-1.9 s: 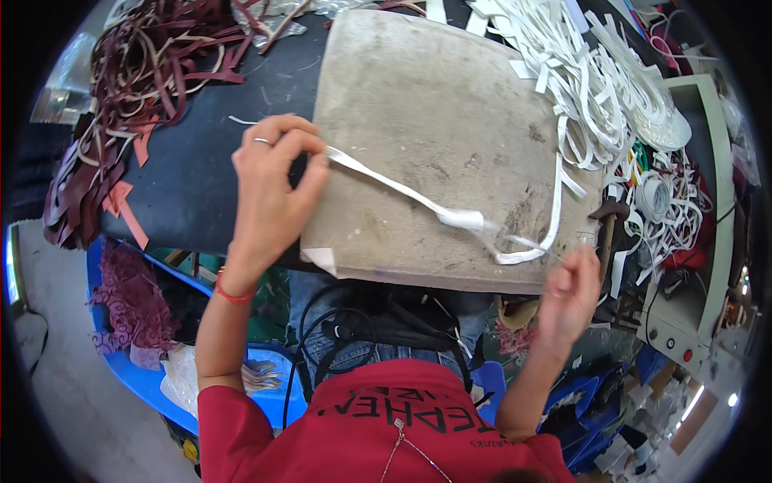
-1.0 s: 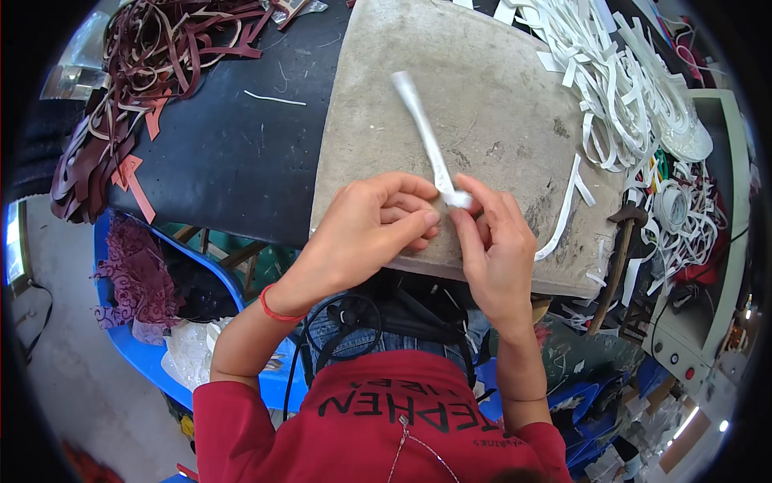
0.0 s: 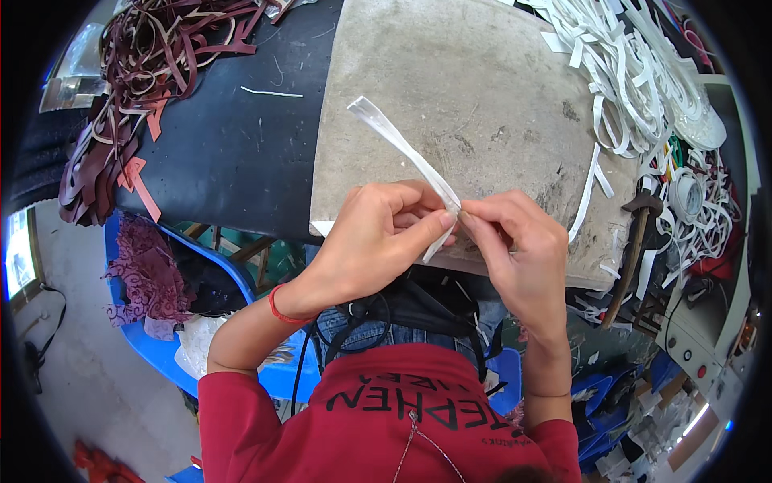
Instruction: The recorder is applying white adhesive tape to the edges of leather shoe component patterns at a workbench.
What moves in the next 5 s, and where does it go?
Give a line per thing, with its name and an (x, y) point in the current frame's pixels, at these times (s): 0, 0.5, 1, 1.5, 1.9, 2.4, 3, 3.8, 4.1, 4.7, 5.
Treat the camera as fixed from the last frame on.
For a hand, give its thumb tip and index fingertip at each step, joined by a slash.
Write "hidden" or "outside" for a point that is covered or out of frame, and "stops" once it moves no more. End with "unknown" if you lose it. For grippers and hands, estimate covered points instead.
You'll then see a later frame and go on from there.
white leather strap with two side tabs: (452, 205) (456, 206) (459, 212) (456, 210) (434, 215) (423, 166) (416, 179) (479, 231) (535, 188) (536, 183) (447, 205)
thin tape backing strip: hidden hidden hidden (586, 258) (573, 248) hidden hidden hidden hidden hidden hidden
left hand: (448, 218)/(446, 216) (451, 223)/(451, 212) (457, 220)/(455, 219) (375, 151)/(369, 150) (337, 123)/(338, 104) (242, 106)/(250, 72) (477, 274)/(499, 221) (554, 205)/(546, 187) (571, 202)/(557, 203) (572, 203)/(564, 204) (572, 149)/(564, 134)
right hand: (466, 225)/(467, 210) (470, 224)/(475, 208) (473, 226)/(483, 213) (642, 281)/(640, 271) (621, 267)/(629, 249) (544, 231)/(554, 222) (690, 289)/(700, 288) (580, 227)/(598, 211) (600, 232)/(626, 211) (608, 228)/(612, 223) (613, 265)/(628, 253)

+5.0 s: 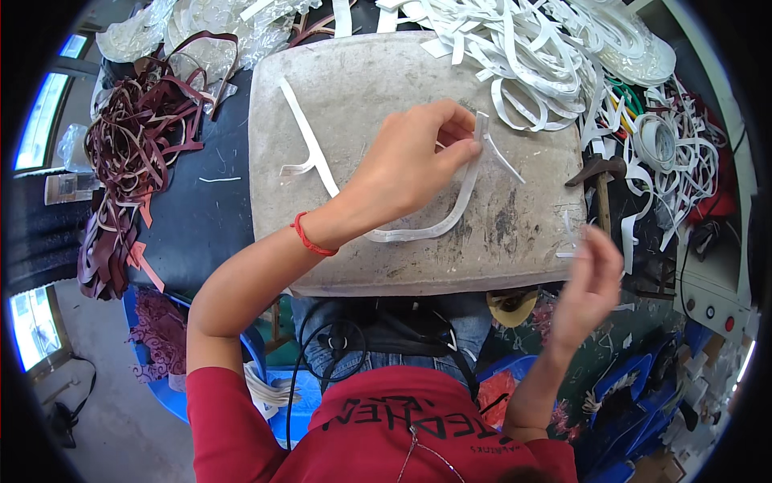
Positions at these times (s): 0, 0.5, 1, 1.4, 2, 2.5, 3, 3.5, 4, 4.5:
white leather strap with two side tabs: (392, 235) (438, 271) (450, 246) (461, 249) (451, 243) (439, 242) (429, 239) (434, 253) (450, 262) (431, 251)
left hand: (474, 147)/(469, 135) (352, 142)/(365, 124) (346, 251)/(372, 232) (369, 279)/(386, 264) (399, 291)/(420, 258) (408, 290)/(423, 263) (401, 299)/(415, 267) (382, 262)/(385, 231) (385, 262)/(387, 232) (364, 268)/(387, 242)
right hand: (575, 248)/(589, 229) (493, 219)/(510, 206) (515, 189)/(523, 180) (505, 178)/(518, 159) (464, 220)/(464, 199) (438, 226)/(439, 208) (434, 226)/(435, 204) (457, 224)/(447, 189) (468, 227)/(458, 200) (440, 237)/(432, 209)

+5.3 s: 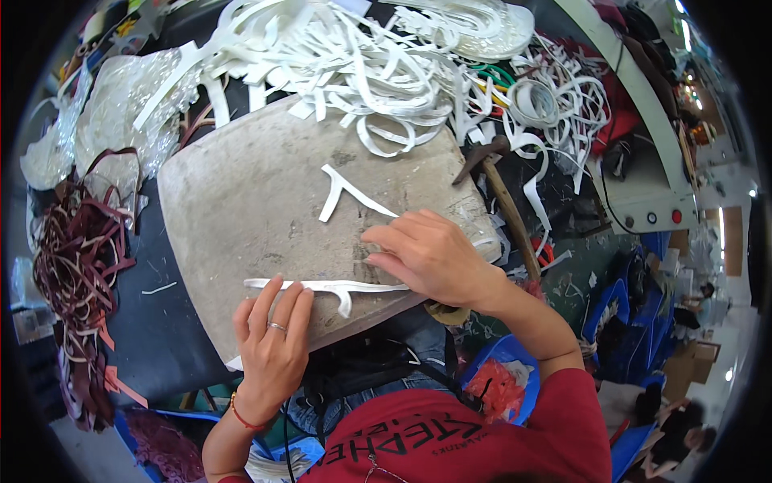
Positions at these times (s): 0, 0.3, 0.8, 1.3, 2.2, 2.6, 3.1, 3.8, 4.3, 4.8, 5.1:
red-handled glue brush: hidden hidden hidden hidden hidden (457, 298) (471, 318) hidden hidden hidden hidden
bunch of white leather straps: (368, 78) (368, 78) (368, 78) (368, 78) (368, 78) (368, 78) (368, 78) (368, 78) (368, 78) (430, 1) (499, 6)
left hand: (294, 320)/(301, 294) (292, 314)/(301, 289) (302, 324)/(311, 295) (323, 299)/(315, 292) (293, 287)/(286, 253) (270, 303)/(264, 275) (429, 323)/(429, 304) (442, 324)/(450, 294) (389, 149)/(402, 47) (412, 5)/outside (464, 5)/outside
right hand: (376, 263)/(370, 241) (490, 240)/(492, 224) (420, 269)/(417, 257) (341, 224)/(335, 214) (441, 291)/(433, 281) (448, 300)/(447, 289) (461, 317)/(463, 306) (472, 303)/(468, 280) (453, 123)/(445, 63) outside (503, 9)/outside

